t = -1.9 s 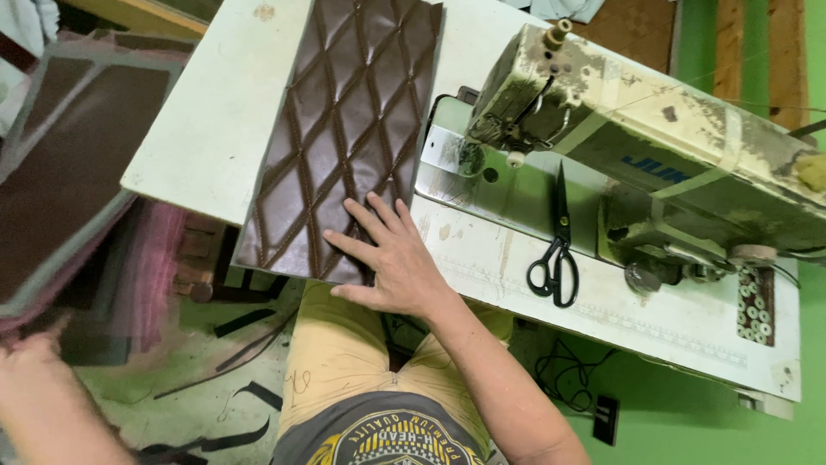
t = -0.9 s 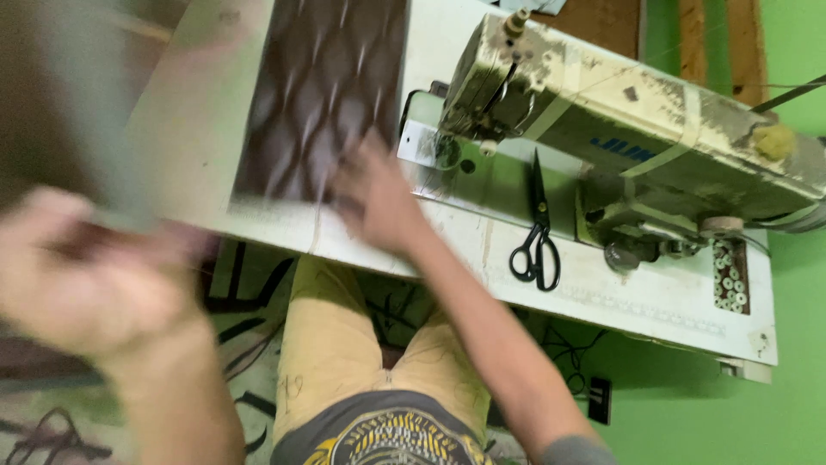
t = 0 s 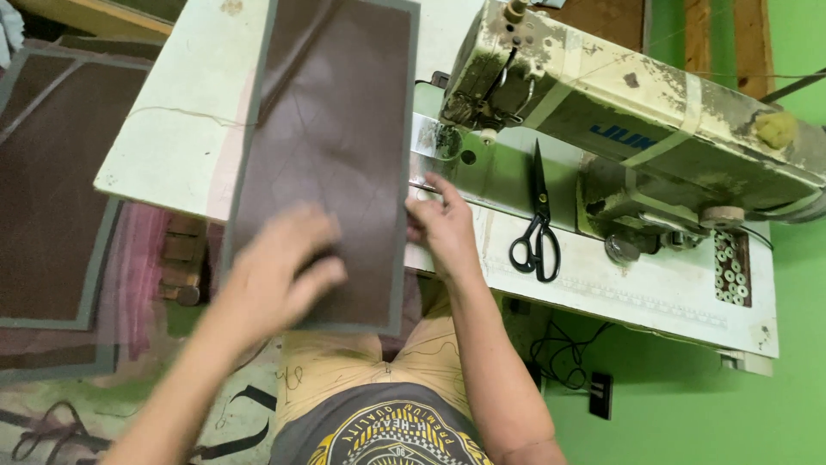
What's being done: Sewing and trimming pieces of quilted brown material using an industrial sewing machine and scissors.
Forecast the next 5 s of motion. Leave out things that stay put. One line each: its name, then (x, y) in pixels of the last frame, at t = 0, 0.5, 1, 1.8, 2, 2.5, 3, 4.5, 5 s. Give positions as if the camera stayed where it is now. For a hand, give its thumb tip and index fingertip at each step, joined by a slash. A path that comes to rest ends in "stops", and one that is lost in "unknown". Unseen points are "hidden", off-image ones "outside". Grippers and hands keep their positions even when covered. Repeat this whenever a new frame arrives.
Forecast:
smooth brown panel with grey border and pink backing: (328, 158) (309, 145) (315, 130) (342, 92) (345, 96) (356, 87) (365, 75) (356, 84) (363, 79)
black tailor's scissors: (539, 221) (539, 221) (539, 221) (539, 221) (539, 221) (539, 216) (538, 211) (719, 286) (719, 286)
left hand: (340, 280)/(332, 230) (348, 207)/(333, 163) (381, 191)/(380, 150) (398, 173)/(416, 142) (396, 173)/(416, 141) (416, 183)/(425, 137) (409, 154)/(419, 122) (355, 119)/(391, 81) (423, 164)/(435, 128)
right hand: (405, 203)/(424, 173) (418, 173)/(429, 138) (420, 244)/(408, 224) (428, 141)/(443, 170) (435, 136)/(444, 156) (496, 151)/(502, 162) (539, 207)/(538, 219) (460, 199)/(449, 176) (458, 203)/(447, 167)

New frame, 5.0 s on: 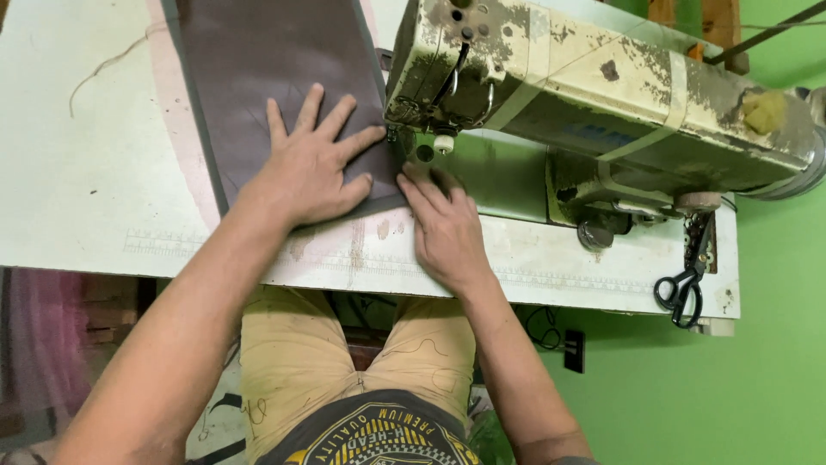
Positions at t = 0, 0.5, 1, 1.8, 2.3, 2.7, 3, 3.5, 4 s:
smooth brown panel with grey border and pink backing: (284, 80) (284, 80) (284, 71) (285, 70) (287, 68) (289, 65) (288, 57) (289, 40) (291, 34)
left hand: (374, 179)/(383, 129) (330, 175)/(347, 100) (361, 188)/(365, 125) (361, 181)/(365, 117) (360, 175)/(364, 111) (360, 171)/(365, 107) (363, 159)/(366, 96) (365, 136)/(368, 72) (366, 130)/(364, 63)
right hand: (419, 215)/(402, 176) (420, 208)/(405, 172) (424, 218)/(406, 182) (419, 208)/(405, 176) (413, 201)/(405, 169) (412, 198)/(405, 165) (413, 187)/(407, 155) (418, 162)/(410, 133) (422, 156)/(417, 133)

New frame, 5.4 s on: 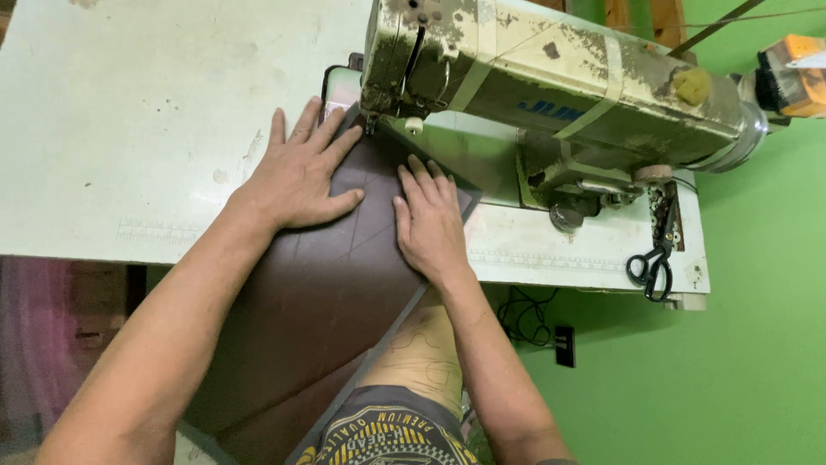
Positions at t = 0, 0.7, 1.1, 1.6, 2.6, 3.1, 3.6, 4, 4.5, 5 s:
smooth brown panel with grey border and pink backing: (323, 284) (345, 273) (345, 278) (352, 274) (346, 272) (348, 278) (350, 272) (347, 255) (352, 225) (331, 191)
left hand: (361, 199)/(359, 132) (368, 202)/(353, 134) (367, 201)/(357, 155) (373, 215)/(335, 151) (346, 213)/(346, 156) (346, 214)/(353, 169) (350, 210)/(351, 161) (352, 193)/(351, 142) (360, 150)/(355, 99) (362, 103)/(358, 61)
right hand: (398, 195)/(398, 166) (400, 190)/(398, 163) (440, 210)/(442, 182) (554, 214)/(571, 211) (392, 228)/(368, 213) (408, 254)/(399, 228) (407, 236)/(404, 207) (406, 219)/(405, 189) (413, 170)/(416, 141) (412, 132)/(419, 127)

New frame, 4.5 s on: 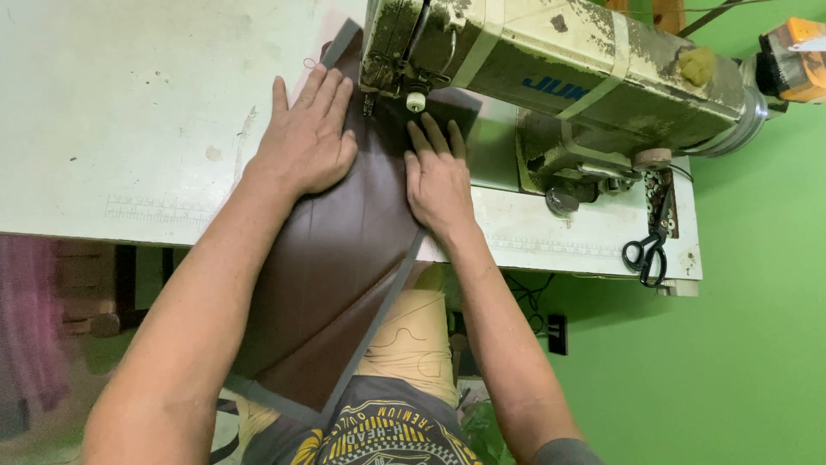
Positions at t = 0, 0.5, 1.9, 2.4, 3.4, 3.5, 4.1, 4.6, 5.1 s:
smooth brown panel with grey border and pink backing: (346, 209) (324, 174) (307, 146) (308, 143) (309, 138) (309, 138) (309, 140) (312, 142) (307, 128)
left hand: (355, 131)/(349, 79) (356, 83)/(352, 40) (363, 217)/(318, 115) (365, 203)/(320, 103) (351, 237)/(311, 134) (350, 238)/(312, 134) (350, 234)/(314, 136) (341, 240)/(329, 164) (344, 233)/(328, 151)
right hand: (409, 152)/(412, 124) (408, 114)/(414, 110) (420, 109)/(428, 122) (554, 199)/(568, 178) (392, 150)/(373, 119) (388, 144)/(367, 114) (374, 236)/(356, 213) (390, 227)/(388, 192) (390, 202)/(391, 165)

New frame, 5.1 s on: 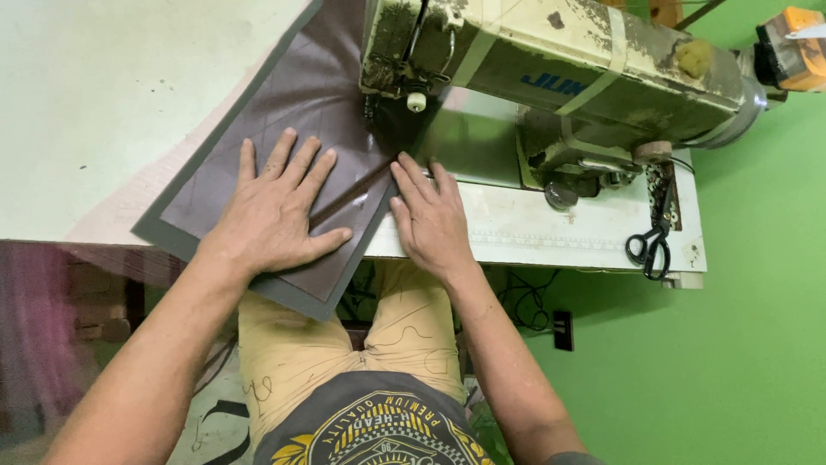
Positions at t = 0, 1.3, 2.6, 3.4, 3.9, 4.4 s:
smooth brown panel with grey border and pink backing: (312, 129) (320, 45) (276, 31) (259, 68) (260, 61) (264, 51)
left hand: (352, 232)/(334, 151) (358, 155)/(333, 65) (322, 92)/(326, 63) (360, 135)/(364, 95) (358, 136)/(364, 93) (355, 129)/(360, 85)
right hand: (396, 200)/(395, 164) (397, 105)/(411, 121) (415, 144)/(408, 160) (388, 167)/(382, 135) (383, 170)/(383, 134) (380, 167)/(380, 131)

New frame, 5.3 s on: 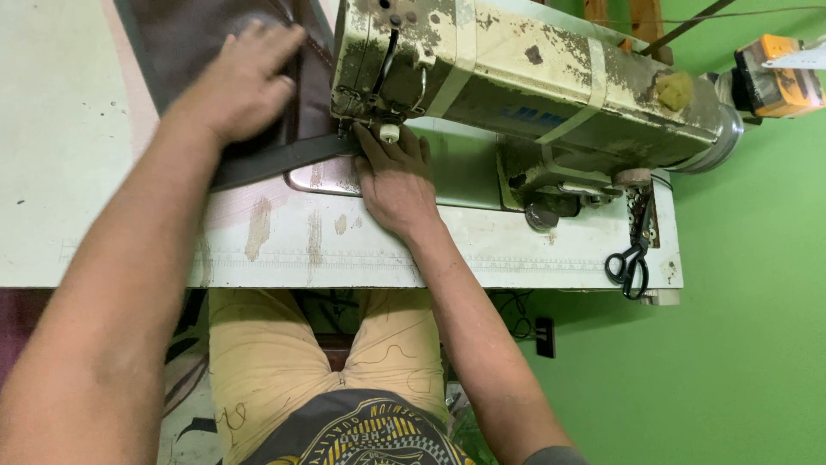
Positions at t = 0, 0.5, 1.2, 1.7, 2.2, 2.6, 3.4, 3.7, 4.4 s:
smooth brown panel with grey border and pink backing: (230, 39) (175, 53) (291, 285) (309, 283) (320, 274) (324, 273) (325, 275) (323, 275) (320, 266)
left hand: (285, 86)/(297, 33) (250, 96)/(247, 54) (319, 190)/(323, 156) (325, 190)/(336, 143) (325, 182)/(332, 133) (328, 186)/(332, 138) (322, 194)/(330, 150) (325, 187)/(331, 137) (327, 172)/(334, 121)
right hand: (359, 161)/(358, 124) (374, 145)/(374, 128) (364, 196)/(360, 167) (366, 196)/(359, 156) (365, 179)/(355, 145) (368, 181)/(357, 147) (370, 182)/(358, 149) (367, 181)/(356, 148) (369, 165)/(358, 133)

